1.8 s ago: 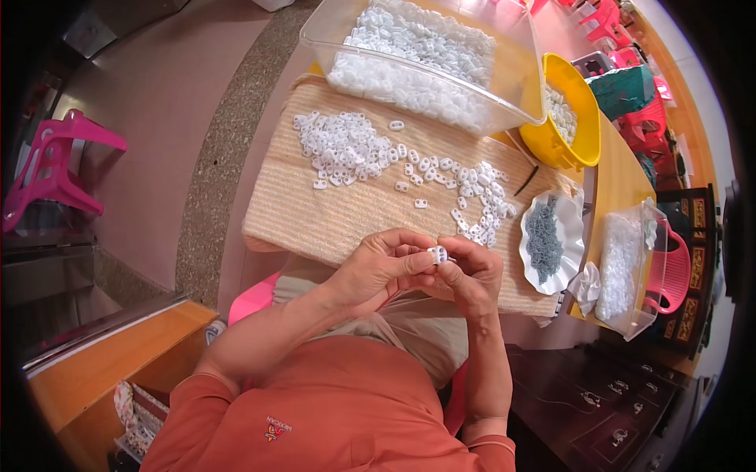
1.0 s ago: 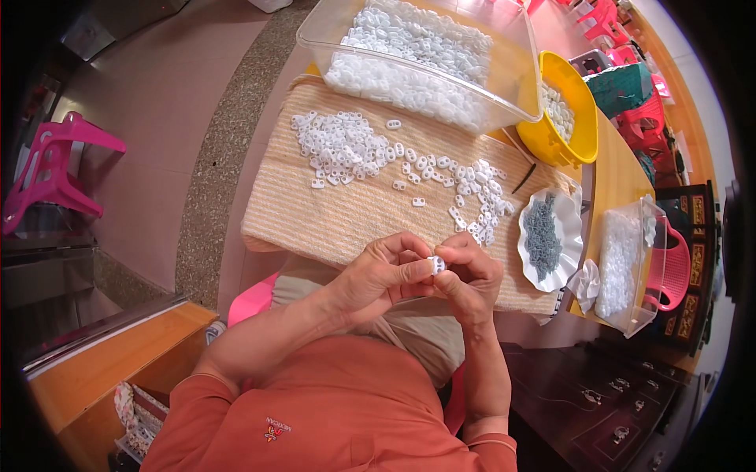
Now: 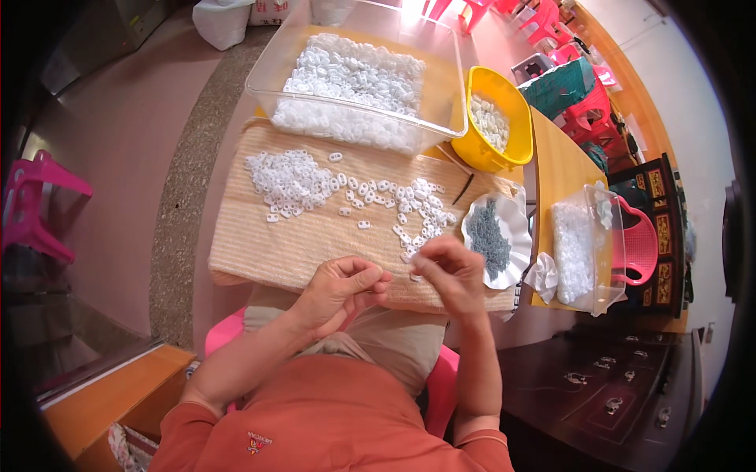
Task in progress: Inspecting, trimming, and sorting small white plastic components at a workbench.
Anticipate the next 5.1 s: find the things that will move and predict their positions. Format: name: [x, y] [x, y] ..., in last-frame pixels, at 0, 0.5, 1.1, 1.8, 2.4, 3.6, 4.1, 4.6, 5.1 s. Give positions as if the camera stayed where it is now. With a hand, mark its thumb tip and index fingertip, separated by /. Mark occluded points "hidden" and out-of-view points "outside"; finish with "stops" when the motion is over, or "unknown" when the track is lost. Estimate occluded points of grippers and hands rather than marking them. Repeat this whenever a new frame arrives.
small white oval plastic component: [416, 276] [416, 276] [416, 274] [391, 281] [390, 286] [389, 287] [388, 284] [392, 291] [393, 295]
left hand: [373, 272]/[378, 273] [371, 270]/[378, 271] [374, 268]/[379, 267] [390, 286]/[394, 273] [390, 292]/[399, 275] [389, 294]/[399, 281] [389, 289]/[395, 276] [389, 295]/[394, 284] [387, 300]/[394, 290]
right hand: [421, 260]/[421, 257] [509, 176]/[513, 165] [423, 274]/[426, 264] [402, 281]/[402, 279] [402, 281]/[406, 275] [398, 288]/[402, 284] [395, 290]/[387, 285] [394, 297]/[392, 293] [395, 298]/[400, 299]

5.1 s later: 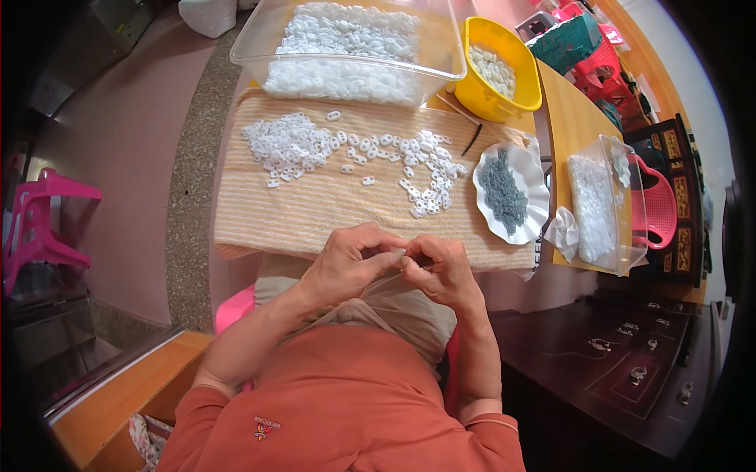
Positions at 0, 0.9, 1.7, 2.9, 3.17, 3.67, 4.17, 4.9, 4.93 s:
small white oval plastic component: [402, 251] [396, 240] [402, 247] [396, 232] [394, 235] [396, 234] [400, 253] [405, 247] [400, 247]
left hand: [397, 258]/[404, 248] [393, 241]/[399, 233] [397, 247]/[406, 241] [391, 237]/[398, 226] [391, 239]/[396, 234] [393, 239]/[396, 233] [393, 252]/[398, 251] [400, 247]/[403, 246] [399, 248]/[402, 247]
right hand: [407, 257]/[412, 258] [402, 247]/[395, 244] [409, 244]/[403, 249] [402, 236]/[397, 239] [398, 240]/[398, 240] [404, 237]/[402, 245] [415, 272]/[418, 268] unknown

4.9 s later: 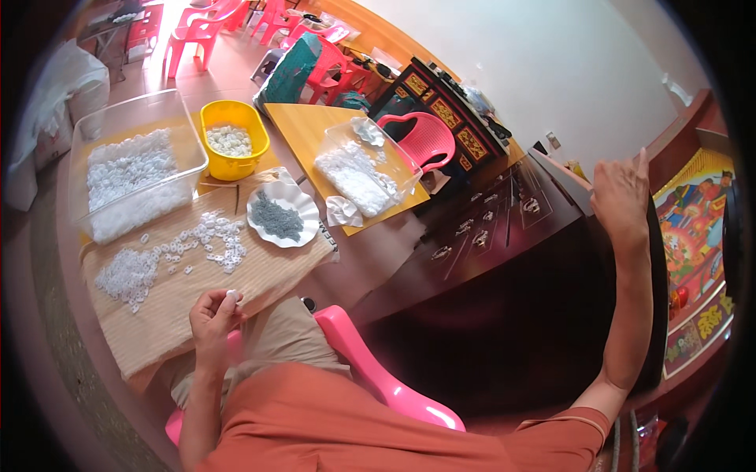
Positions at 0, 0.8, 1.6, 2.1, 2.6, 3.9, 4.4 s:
small white oval plastic component: [232, 294] hidden hidden hidden hidden [215, 293] [216, 295]
folding knife with blue handle: hidden [267, 264] [263, 307] [262, 294] [261, 278] [252, 284] [252, 287]
left hand: [230, 294]/[233, 293] [246, 303]/[253, 297] [251, 307]/[250, 311] [244, 307]/[241, 309] [246, 311]/[239, 313] [217, 298]/[213, 286] [215, 298]/[214, 289]
right hand: [604, 186]/[608, 173] [286, 239]/[282, 230] [253, 284]/[246, 279] [256, 282]/[246, 278] [261, 282]/[252, 273] [247, 281]/[248, 286] [248, 284]/[249, 286]

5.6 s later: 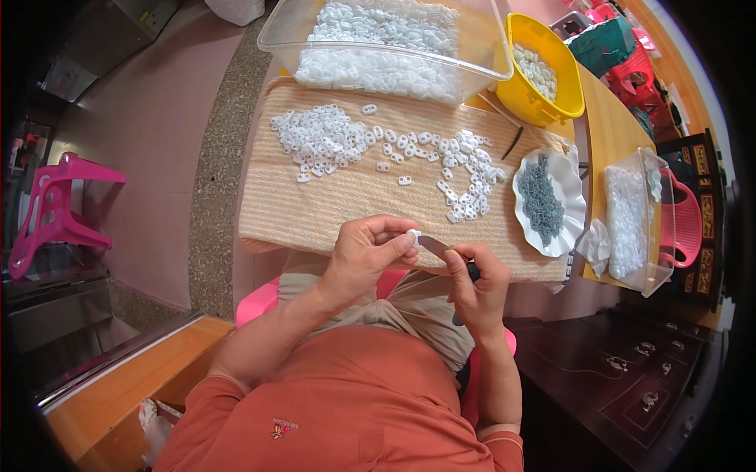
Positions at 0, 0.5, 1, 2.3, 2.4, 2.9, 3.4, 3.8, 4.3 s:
small white oval plastic component: [413, 236] [406, 225] [400, 222] [425, 262] [423, 260] [430, 258] [429, 261] [432, 266] [433, 268]
folding knife with blue handle: [458, 261] [424, 255] [435, 259] hidden hidden hidden hidden hidden hidden
left hand: [410, 237]/[416, 227] [404, 226]/[406, 220] [403, 226]/[402, 217] [423, 262]/[423, 254] [421, 259]/[421, 252] [425, 258]/[426, 251] [424, 260]/[426, 253] [429, 263]/[430, 256] [430, 269]/[430, 259]
right hand: [451, 255]/[454, 253] [427, 265]/[432, 259] [448, 265]/[447, 258] [559, 272]/[581, 252] [623, 284]/[631, 262] unknown

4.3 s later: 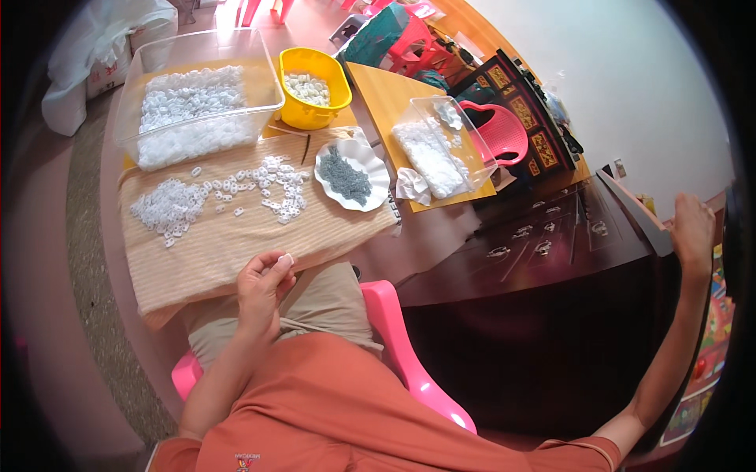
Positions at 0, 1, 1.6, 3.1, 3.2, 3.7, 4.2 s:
small white oval plastic component: [287, 258] [291, 257] [282, 252] [260, 244] [260, 245] [258, 244] [254, 247]
left hand: [285, 260]/[282, 255] [289, 259]/[288, 252] [274, 251]/[279, 247] [254, 246]/[256, 242] stops
right hand: [680, 215]/[683, 203] [660, 196]/[669, 191] [290, 257]/[286, 247] [273, 245]/[270, 247] [272, 245]/[269, 246] [267, 246]/[264, 248] [269, 245]/[267, 254]

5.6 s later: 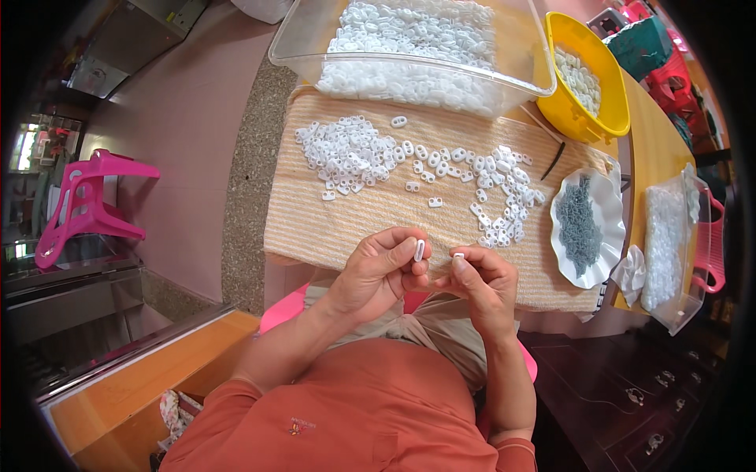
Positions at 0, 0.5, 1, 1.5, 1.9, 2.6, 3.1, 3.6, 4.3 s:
small white oval plastic component: [419, 250] [419, 249] [419, 251] [422, 252] [437, 266] [440, 271] hidden hidden [437, 271]
small white plastic cover with holes: [458, 256] [457, 257] [455, 258] [456, 257] [453, 261] [447, 269] [446, 268] [449, 266] [454, 263]
left hand: [405, 242]/[420, 234] [406, 243]/[419, 233] [404, 246]/[417, 234] [413, 251]/[420, 237] [428, 268]/[433, 256] [438, 277]/[439, 275] [439, 276]/[437, 276] [439, 272]/[437, 274] [434, 265]/[442, 265]
right hand: [460, 264]/[453, 255] [457, 265]/[451, 256] [458, 265]/[451, 258] [462, 264]/[450, 255] [458, 267]/[444, 263] [447, 272]/[438, 269] [453, 270]/[441, 283] [452, 272]/[444, 259] [453, 274]/[452, 251]

